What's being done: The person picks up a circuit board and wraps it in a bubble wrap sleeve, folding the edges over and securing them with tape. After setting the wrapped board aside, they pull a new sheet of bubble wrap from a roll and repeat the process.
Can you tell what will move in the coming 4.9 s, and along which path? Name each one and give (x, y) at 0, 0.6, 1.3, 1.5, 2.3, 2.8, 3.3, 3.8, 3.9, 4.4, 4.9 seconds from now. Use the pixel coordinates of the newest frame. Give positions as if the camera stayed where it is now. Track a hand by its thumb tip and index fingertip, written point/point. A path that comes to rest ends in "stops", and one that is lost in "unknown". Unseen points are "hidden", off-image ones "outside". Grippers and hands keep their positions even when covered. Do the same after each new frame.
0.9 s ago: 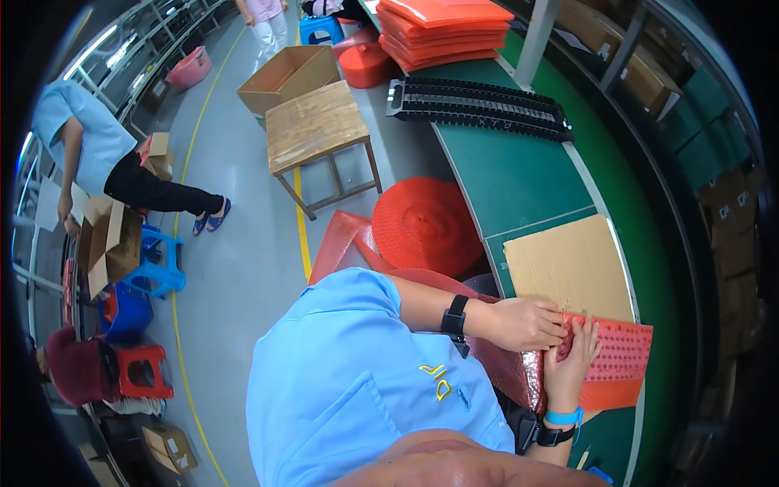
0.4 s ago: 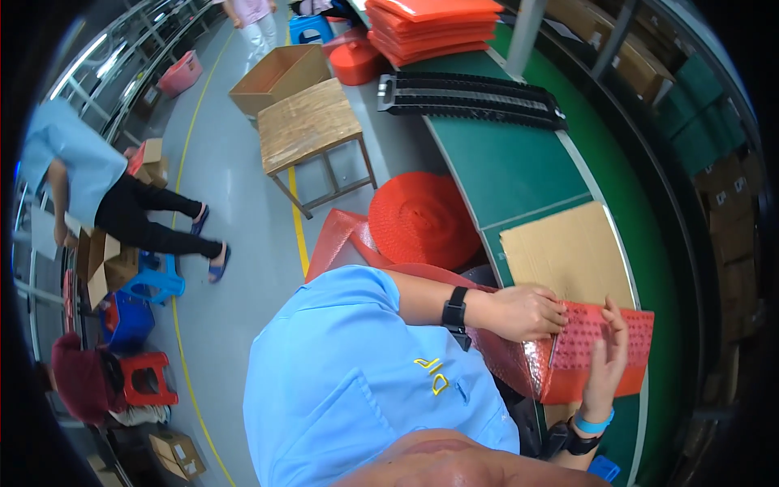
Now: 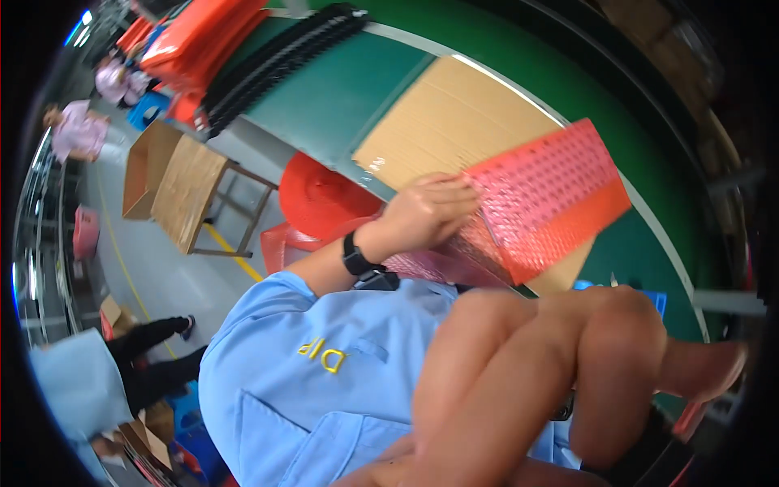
left hand: (467, 221)/(479, 206) (464, 214)/(476, 201) (482, 222)/(490, 208) (477, 219)/(487, 204) (465, 223)/(476, 209) (458, 221)/(467, 208) (456, 219)/(465, 209) (449, 199)/(459, 190) (454, 206)/(463, 198) (449, 167)/(458, 148) (362, 6)/(336, 5)
right hand: (696, 345)/(515, 381) (732, 264)/(622, 312) (612, 396)/(485, 411) (625, 372)/(484, 415) (482, 235)/(495, 219) (477, 219)/(490, 192) (465, 213)/(481, 178) (463, 208)/(477, 166) (466, 211)/(479, 173) (482, 216)/(493, 179) (485, 228)/(495, 192)

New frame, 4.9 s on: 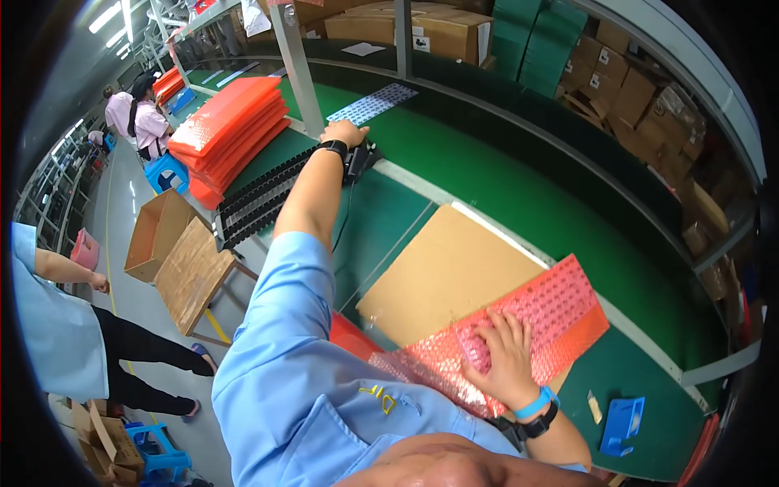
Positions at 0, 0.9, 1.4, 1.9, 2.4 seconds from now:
white circuit board: (371, 105) (417, 111) (541, 296) (522, 310) (524, 318)
left hand: (369, 131)/(346, 125) (409, 131)/(381, 112) (458, 338)/(475, 273) (453, 339)/(460, 307) (457, 339)/(458, 319)
right hand: (469, 364)/(480, 333) (463, 366)/(477, 334) (622, 273)/(611, 255) (577, 279)/(589, 274) (584, 287)/(593, 280)

